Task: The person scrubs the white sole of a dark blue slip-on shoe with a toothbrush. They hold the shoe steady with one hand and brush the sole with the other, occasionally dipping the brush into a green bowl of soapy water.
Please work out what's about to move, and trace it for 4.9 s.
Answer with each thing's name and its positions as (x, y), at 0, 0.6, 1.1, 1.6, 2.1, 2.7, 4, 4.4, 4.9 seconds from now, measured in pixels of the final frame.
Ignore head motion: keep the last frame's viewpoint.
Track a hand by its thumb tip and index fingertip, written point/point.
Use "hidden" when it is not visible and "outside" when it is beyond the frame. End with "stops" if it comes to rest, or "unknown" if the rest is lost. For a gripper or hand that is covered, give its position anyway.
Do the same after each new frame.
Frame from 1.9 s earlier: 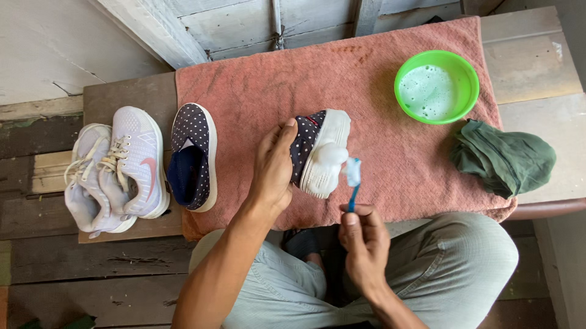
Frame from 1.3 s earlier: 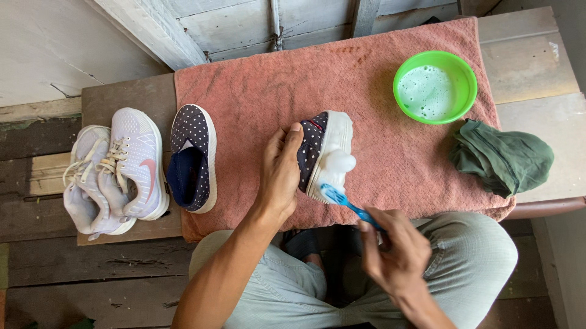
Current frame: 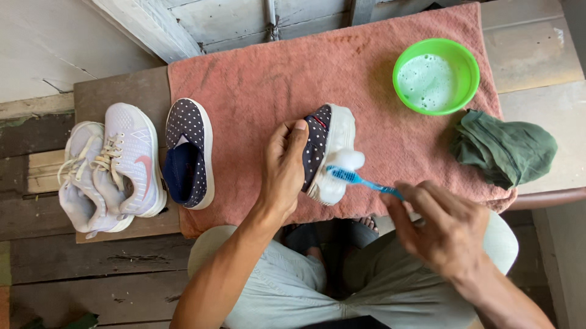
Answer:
navy polka-dot slip-on shoe: (327, 152) (324, 155) (320, 155) (313, 157) (308, 157) (310, 157) (307, 157) (302, 156) (296, 154)
blue toothbrush: (371, 185) (366, 184) (362, 180) (361, 181) (330, 200) (339, 190) (340, 187) (341, 175) (338, 166)
left hand: (300, 124)/(311, 132) (294, 128)/(302, 140) (291, 133)/(298, 148) (286, 133)/(291, 145) (280, 134)/(283, 147) (283, 138)/(286, 151) (279, 140)/(281, 151) (275, 135)/(277, 145) (269, 132)/(272, 143)
right hand: (386, 194)/(396, 189) (377, 195)/(383, 190) (367, 189)/(373, 190) (368, 190)/(369, 192) (339, 210)/(341, 207) (347, 199)/(351, 199) (347, 193)/(347, 195) (345, 183)/(346, 183) (343, 176)/(345, 178)

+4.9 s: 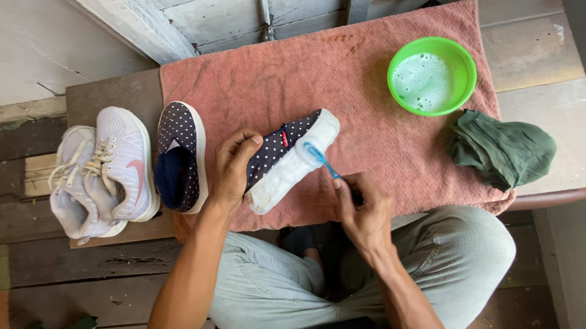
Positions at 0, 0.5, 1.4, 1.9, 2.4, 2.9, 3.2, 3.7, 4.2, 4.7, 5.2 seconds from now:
navy polka-dot slip-on shoe: (287, 158) (287, 162) (284, 158) (284, 158) (280, 157) (277, 156) stops
blue toothbrush: (331, 170) (331, 175) (332, 172) (328, 173) (340, 155) (349, 144) (344, 147) (347, 145) (353, 140) (348, 139) (347, 138)
left hand: (259, 136)/(263, 147) (259, 143)/(263, 154) (254, 141)/(258, 151) (254, 142)/(257, 152) (246, 141)/(249, 150) (247, 145)/(247, 150) (243, 142)/(244, 147) (242, 141)/(242, 146) stops
right hand: (336, 180)/(339, 182) (339, 187)/(340, 188) (337, 183)/(340, 183) (334, 182)/(336, 185) (344, 165)/(343, 167) (354, 158)/(351, 164) (349, 158)/(347, 166) (352, 157)/(354, 166) (359, 153)/(359, 163) (353, 151)/(355, 161) (353, 152)/(355, 163)

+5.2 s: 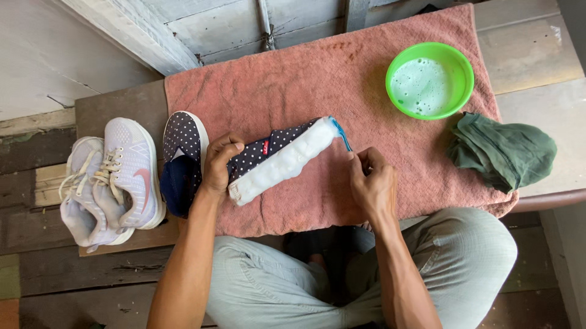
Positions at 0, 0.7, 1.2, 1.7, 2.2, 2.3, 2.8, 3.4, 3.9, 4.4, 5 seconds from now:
navy polka-dot slip-on shoe: (277, 159) (277, 161) (276, 159) (278, 159) (277, 160) (278, 161) (280, 161) (284, 162) (291, 167) (296, 167) (296, 169)
blue toothbrush: (346, 142) (341, 152) (337, 154) (330, 165) (321, 173) (333, 161) (338, 163) (318, 178) (328, 183) (329, 193) (312, 217)
left hand: (242, 146)/(241, 151) (246, 146)/(246, 152) (245, 145)/(246, 151) (246, 146)/(247, 153) (246, 146)/(246, 153) (248, 147)/(247, 153) (248, 147)/(248, 154) (253, 146)/(254, 156) (261, 153)/(262, 162) (264, 151)/(267, 163) (268, 154)/(269, 165)
right hand: (352, 155)/(355, 166) (347, 162)/(351, 170) (345, 164)/(346, 173) (333, 174)/(338, 179) (327, 183)/(331, 185) (337, 171)/(342, 173) (341, 173)/(344, 176) (323, 188)/(326, 190) (335, 193)/(336, 195) (336, 203)/(339, 210) (317, 227)/(323, 229)

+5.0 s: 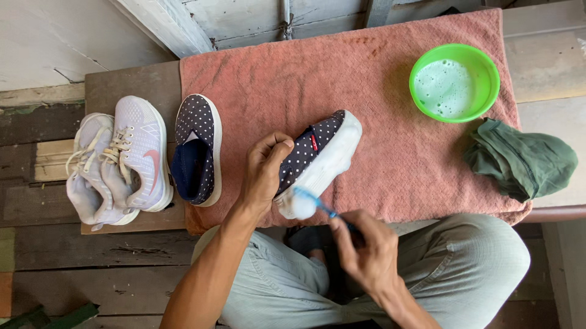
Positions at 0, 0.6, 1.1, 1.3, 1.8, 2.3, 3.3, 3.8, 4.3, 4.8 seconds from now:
navy polka-dot slip-on shoe: (316, 162) (324, 162) (323, 160) (323, 160) (325, 160) (328, 160) (330, 159) (328, 163) (326, 161) (322, 160)
blue toothbrush: (328, 211) (337, 213) (342, 228) (342, 211) (332, 223) (343, 219) (347, 225) (361, 201) (342, 211) (337, 210)
left hand: (289, 144)/(289, 155) (301, 142)/(303, 151) (297, 138)/(300, 144) (296, 139)/(298, 147) (296, 142)/(299, 149) (298, 139)/(301, 149) (299, 141)/(304, 152) (301, 147)/(304, 155) (297, 143)/(298, 155) (292, 141)/(294, 152)
right hand: (333, 222)/(338, 224) (347, 224)/(356, 221) (355, 240)/(362, 235) (356, 222)/(364, 220) (344, 234)/(355, 227) (356, 226)/(368, 227) (365, 233)/(376, 229) (368, 211)/(371, 211) (351, 222)/(354, 221) (347, 221)/(349, 220)

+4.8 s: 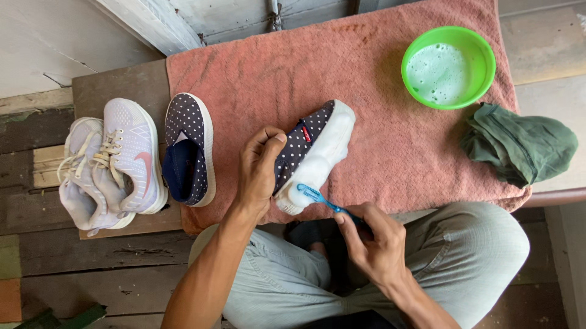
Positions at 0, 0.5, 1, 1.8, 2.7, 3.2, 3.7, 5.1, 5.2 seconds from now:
navy polka-dot slip-on shoe: (312, 155) (311, 156) (312, 156) (315, 155) (317, 157) (314, 156) (312, 154) (299, 149) (298, 151)
blue toothbrush: (331, 206) (323, 216) (339, 206) (329, 217) (330, 221) (336, 197) (339, 184) (353, 157) (337, 167)
left hand: (280, 137)/(283, 149) (281, 138)/(283, 148) (282, 137)/(285, 146) (285, 138)/(287, 148) (287, 136)/(291, 144) (284, 138)/(287, 148) (282, 134)/(286, 142) (271, 132)/(275, 140) (269, 132)/(273, 139)
right hand: (341, 216)/(343, 215) (332, 226)/(338, 221) (347, 215)/(354, 216) (340, 226)/(349, 223) (347, 229)/(355, 227) (343, 209)/(347, 211) (346, 195)/(347, 199) (361, 168)/(360, 171) (344, 177)/(345, 180)

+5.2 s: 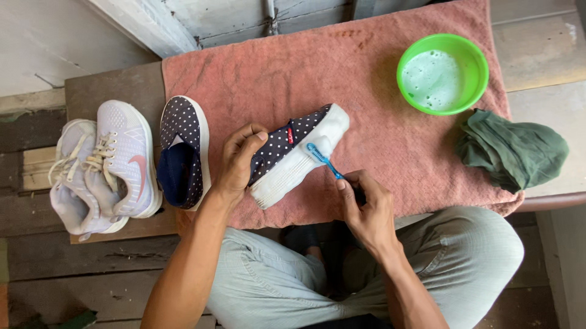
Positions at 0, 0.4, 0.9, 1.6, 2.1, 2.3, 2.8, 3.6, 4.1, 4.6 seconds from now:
blue toothbrush: (333, 170) (336, 167) (314, 179) (314, 183) (319, 182) (338, 170) (304, 196) (327, 174) (352, 155) (319, 179)
right hand: (340, 180)/(341, 183) (343, 181)/(345, 179) (323, 190)/(325, 193) (322, 196)/(326, 192) (325, 195)/(326, 194) (344, 185)/(344, 183) (312, 209)/(315, 204) (332, 187)/(335, 184) (357, 172)/(358, 171) (325, 193)/(327, 190)

